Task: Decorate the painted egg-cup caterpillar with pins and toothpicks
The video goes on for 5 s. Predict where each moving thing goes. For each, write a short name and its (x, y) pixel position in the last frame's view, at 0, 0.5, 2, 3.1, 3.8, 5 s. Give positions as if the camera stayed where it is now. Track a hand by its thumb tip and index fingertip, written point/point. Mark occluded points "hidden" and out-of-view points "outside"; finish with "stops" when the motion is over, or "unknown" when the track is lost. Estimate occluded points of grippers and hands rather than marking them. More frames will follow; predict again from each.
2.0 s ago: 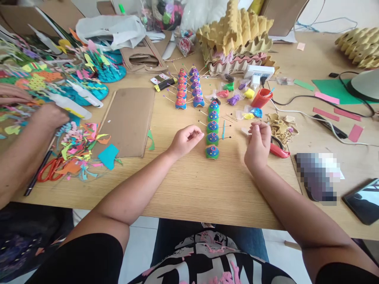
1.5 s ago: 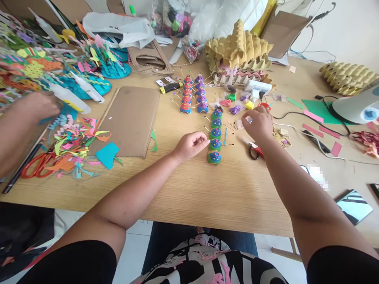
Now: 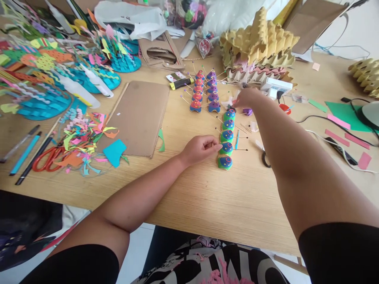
small clear bag of black clay: (231, 106) (277, 72) (272, 129) (269, 129) (268, 131) (272, 129)
left hand: (221, 146)/(214, 151) (220, 143)/(214, 147) (232, 126)/(231, 121) (217, 151)/(208, 141) (220, 148)/(224, 140) (233, 129)/(232, 124)
right hand: (226, 105)/(235, 104) (273, 78)/(279, 79) (269, 130)/(268, 129) (273, 129)/(268, 132) (271, 127)/(267, 132) (274, 126)/(271, 132)

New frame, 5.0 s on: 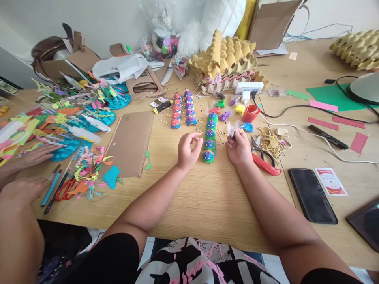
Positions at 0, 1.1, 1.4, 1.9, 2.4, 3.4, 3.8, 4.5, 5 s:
small clear bag of black clay: (232, 133) (212, 143) (210, 140) (208, 136) (211, 138) (213, 137) (211, 143) stops
left hand: (200, 138)/(201, 134) (208, 144)/(208, 143) (206, 142)/(205, 143) (209, 146)/(210, 147) (208, 147)/(207, 149) (204, 144)/(206, 144) (201, 142)/(198, 137) (205, 143)/(205, 143) (200, 141)/(205, 142)
right hand: (234, 130)/(237, 134) (217, 144)/(214, 143) (214, 146)/(215, 141) (210, 148)/(212, 147) (211, 149)/(214, 151) (215, 149)/(210, 139) (215, 146)/(212, 139) (211, 149)/(215, 139) (214, 143)/(214, 143)

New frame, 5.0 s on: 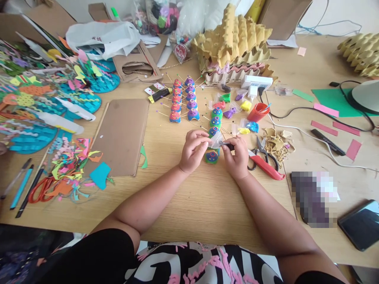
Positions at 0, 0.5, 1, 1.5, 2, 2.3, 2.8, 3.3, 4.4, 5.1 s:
tiny ball of black clay: hidden hidden hidden hidden (209, 138) (207, 138) (203, 138) (206, 136) (213, 143) (216, 148)
left hand: (207, 142)/(212, 143) (215, 146)/(216, 144) (215, 147)/(216, 146) (215, 145)/(214, 145) (207, 139)/(210, 138) (205, 138)/(210, 139) (198, 135)/(205, 142) (204, 137)/(206, 137) (212, 145)/(211, 142) (216, 149)/(215, 149)

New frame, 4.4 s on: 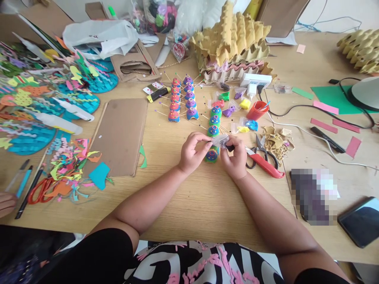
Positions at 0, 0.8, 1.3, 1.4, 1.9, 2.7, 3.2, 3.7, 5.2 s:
small clear bag of black clay: (223, 143) (224, 146) (249, 136) (253, 135) (253, 133) (247, 134) hidden hidden hidden
tiny ball of black clay: (211, 142) (214, 146) (206, 136) stops
left hand: (211, 143)/(210, 141) (215, 147)/(214, 148) (205, 137)/(204, 136) stops

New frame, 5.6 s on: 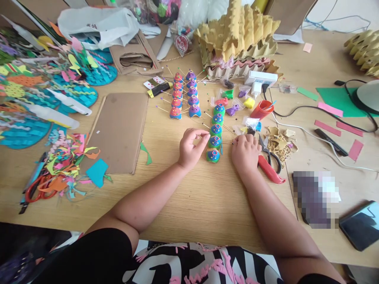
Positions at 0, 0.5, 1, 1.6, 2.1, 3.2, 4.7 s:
tiny ball of black clay: (209, 135) (212, 137) (218, 145) (218, 146) (217, 147) (216, 153) (215, 154)
wooden toothpick: hidden (239, 130) (220, 146) (218, 145) (218, 146) (218, 141) (216, 141)
left hand: (208, 135)/(208, 134) (212, 137)/(211, 137) (219, 146)/(217, 146) (219, 147)/(218, 149) (216, 145)/(215, 149) (210, 139)/(213, 140) (212, 138)/(212, 140)
right hand: (235, 140)/(235, 142) (248, 137)/(239, 131) (218, 149)/(216, 142) (219, 148)/(215, 145) (219, 149)/(218, 147) (217, 154)/(213, 152) (216, 155)/(212, 154)

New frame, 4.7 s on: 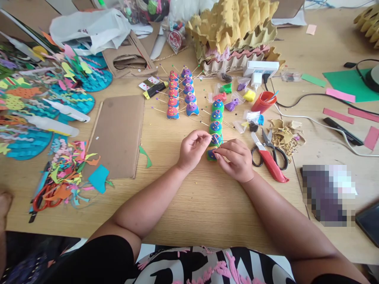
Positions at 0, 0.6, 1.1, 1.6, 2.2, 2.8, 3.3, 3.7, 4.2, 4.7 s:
tiny ball of black clay: (214, 153) (214, 153) (214, 153) (233, 146) (239, 137) (221, 144) stops
right hand: (216, 154)/(211, 153) (216, 155)/(212, 154) (216, 155)/(213, 153) (248, 140)/(238, 146) (239, 138)/(237, 139) (221, 145)/(219, 146) stops

